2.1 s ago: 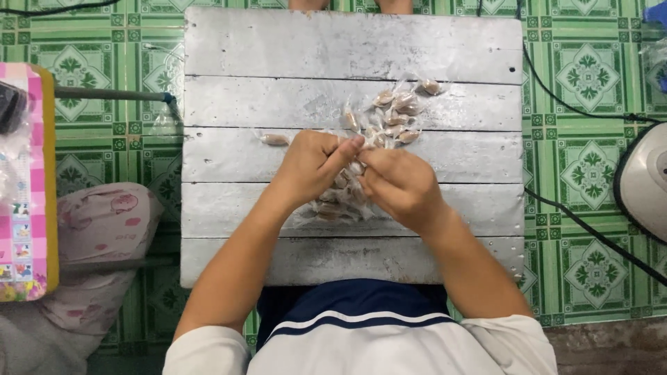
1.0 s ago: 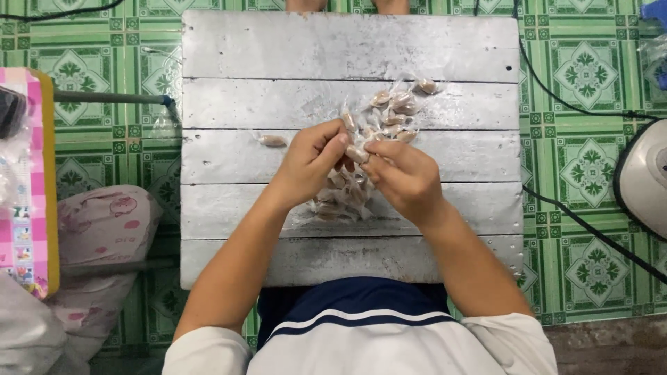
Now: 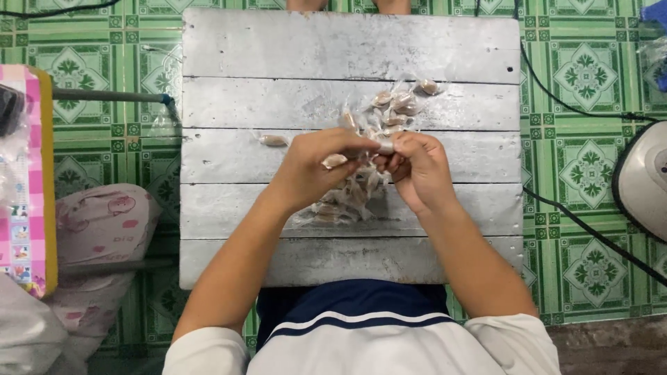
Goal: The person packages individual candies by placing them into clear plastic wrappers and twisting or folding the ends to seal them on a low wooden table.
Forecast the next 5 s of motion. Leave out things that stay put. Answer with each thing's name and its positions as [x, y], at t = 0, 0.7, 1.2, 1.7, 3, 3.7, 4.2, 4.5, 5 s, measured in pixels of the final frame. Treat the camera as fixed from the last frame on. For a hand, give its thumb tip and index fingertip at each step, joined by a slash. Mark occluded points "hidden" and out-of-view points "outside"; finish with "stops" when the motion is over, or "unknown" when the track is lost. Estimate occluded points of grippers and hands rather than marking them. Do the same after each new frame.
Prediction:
brown candy in clear wrapper: [384, 147] [358, 152] [358, 155] [368, 151] [353, 151] [362, 153] [367, 156] [367, 151] [362, 158]
left hand: [364, 160]/[374, 142] [350, 131]/[341, 142] [348, 138]/[355, 131] [357, 138]/[352, 149] [345, 128]/[333, 152] [353, 138]/[343, 160] [370, 144]/[353, 162] [356, 140]/[345, 161] [352, 142]/[341, 162]
right hand: [395, 142]/[401, 160] [359, 162]/[361, 164] [363, 165]/[366, 167] [382, 149]/[383, 166] [352, 165]/[363, 159] [360, 160]/[364, 144] [363, 161]/[370, 151] [362, 163]/[376, 147] [368, 162]/[370, 169]

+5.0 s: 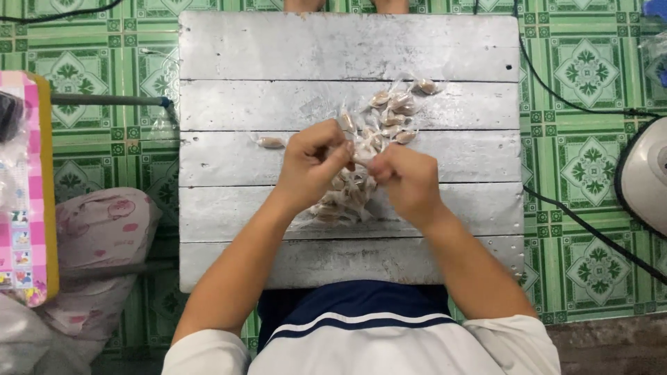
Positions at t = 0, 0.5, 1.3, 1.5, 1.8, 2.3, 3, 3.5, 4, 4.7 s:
brown candy in clear wrapper: [361, 159] [355, 164] [363, 166] [358, 160] [355, 163] [378, 147] [363, 155] [357, 148] [395, 114] [399, 115]
left hand: [350, 144]/[340, 163] [351, 139]/[360, 139] [362, 155]/[344, 164] [353, 138]/[338, 155] [354, 135]/[339, 159] [363, 153]/[370, 144] [356, 139]/[350, 155] [351, 131]/[340, 151] [329, 119]/[319, 115] [308, 154]/[306, 139]
right hand: [367, 164]/[369, 170] [356, 172]/[363, 175] [369, 174]/[372, 190] [361, 171]/[366, 178] [358, 174]/[361, 175] [392, 145]/[393, 158] [369, 163]/[365, 171] [362, 157]/[369, 144] [389, 123]/[401, 112] [391, 119]/[399, 120]

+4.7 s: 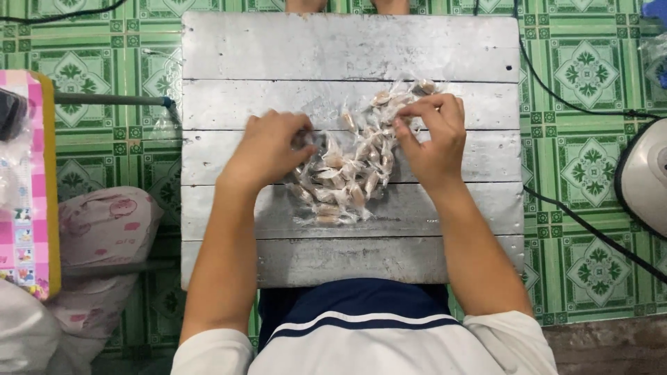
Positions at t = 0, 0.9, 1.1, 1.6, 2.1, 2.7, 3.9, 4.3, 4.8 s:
brown candy in clear wrapper: [304, 142] [360, 157] [358, 155] [361, 155] [350, 151] [354, 150] [357, 153] [359, 150] [368, 149]
left hand: [309, 153]/[306, 137] [356, 149]/[353, 145] [357, 157]/[351, 136] [358, 143]/[347, 150] [347, 125]/[333, 141] [347, 125]/[340, 140] [347, 129]/[340, 143] [351, 135]/[343, 150] [356, 132]/[348, 151]
right hand: [392, 117]/[401, 118] [370, 151]/[360, 168] [370, 148]/[361, 164] [375, 147]/[379, 174] [353, 166]/[358, 162] [352, 161]/[364, 158] [366, 159]/[370, 166] [366, 151]/[372, 161] [374, 149]/[381, 162]

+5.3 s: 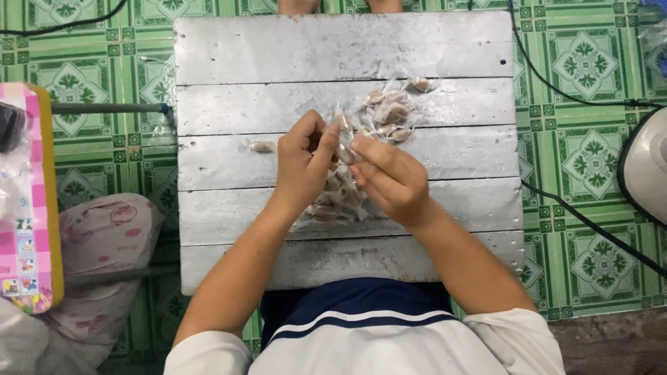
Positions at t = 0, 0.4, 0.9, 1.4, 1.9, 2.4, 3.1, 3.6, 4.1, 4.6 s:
brown candy in clear wrapper: [346, 153] [355, 152] [350, 153] [346, 154] [356, 152] [345, 149] [416, 89] [393, 102] stops
brown candy in clear wrapper: hidden hidden hidden hidden hidden hidden hidden hidden [403, 111] [368, 146]
left hand: [336, 125]/[331, 150] [343, 135]/[332, 161] [337, 139]/[339, 152] [334, 125]/[330, 146] [346, 133]/[336, 154] [331, 121]/[328, 147] [306, 119]/[304, 121] [328, 123]/[317, 125] [357, 145]/[346, 114] [359, 148]/[357, 142]
right hand: [348, 163]/[355, 165] [369, 154]/[378, 163] [367, 154]/[371, 163] [353, 165]/[361, 169] [367, 154]/[376, 163] [352, 154]/[362, 159] [417, 104]/[425, 88] [388, 131]/[398, 115] [393, 117]/[405, 106] [389, 137]/[365, 138]

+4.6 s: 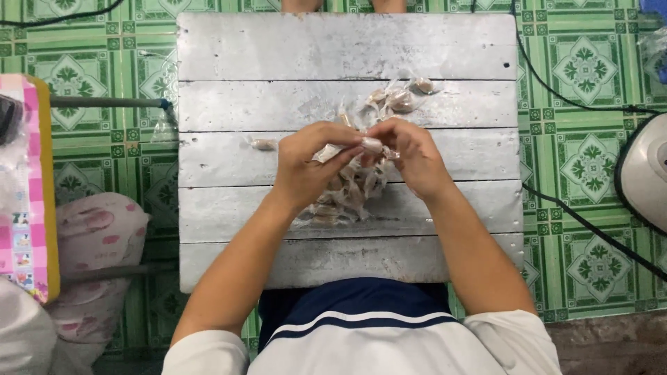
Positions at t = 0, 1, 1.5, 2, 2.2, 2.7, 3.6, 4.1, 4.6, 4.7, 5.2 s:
brown candy in clear wrapper: [372, 145] [362, 141] [367, 143] [363, 148] [357, 152] [354, 140] [363, 141] [361, 140] [360, 144] [359, 144] [372, 142]
left hand: [363, 146]/[361, 140] [350, 138]/[347, 134] [351, 142]/[348, 138] [348, 143]/[347, 141] [342, 144]/[342, 145] [339, 137]/[339, 133] [352, 146]/[353, 135] [353, 136]/[352, 132] [352, 137]/[352, 133] [352, 138]/[352, 133] [360, 140]/[358, 139]
right hand: [394, 135]/[368, 136] [362, 154]/[371, 142] [384, 142]/[381, 153] [372, 153]/[374, 166] [375, 157]/[381, 185] [361, 153]/[368, 143] [364, 163]/[369, 150] [364, 149]/[371, 142] [360, 152]/[372, 144] [360, 151]/[368, 147] [388, 133]/[381, 134]

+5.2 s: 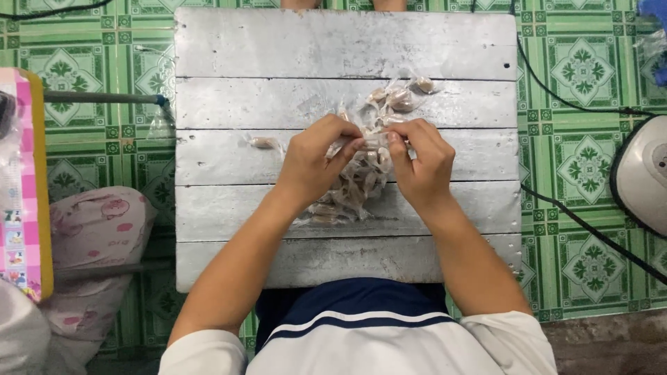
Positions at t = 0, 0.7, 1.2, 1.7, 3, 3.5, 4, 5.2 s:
left hand: [363, 137]/[361, 136] [357, 142]/[350, 130] [347, 133]/[350, 115] [373, 157]/[370, 140] [364, 150]/[364, 142] [365, 147]/[364, 141] stops
right hand: [391, 130]/[383, 132] [370, 150]/[375, 140] [370, 154]/[376, 143] [377, 142]/[384, 141] [376, 142]/[378, 139] [377, 148]/[381, 138] [402, 137]/[393, 136] [373, 146]/[378, 144]

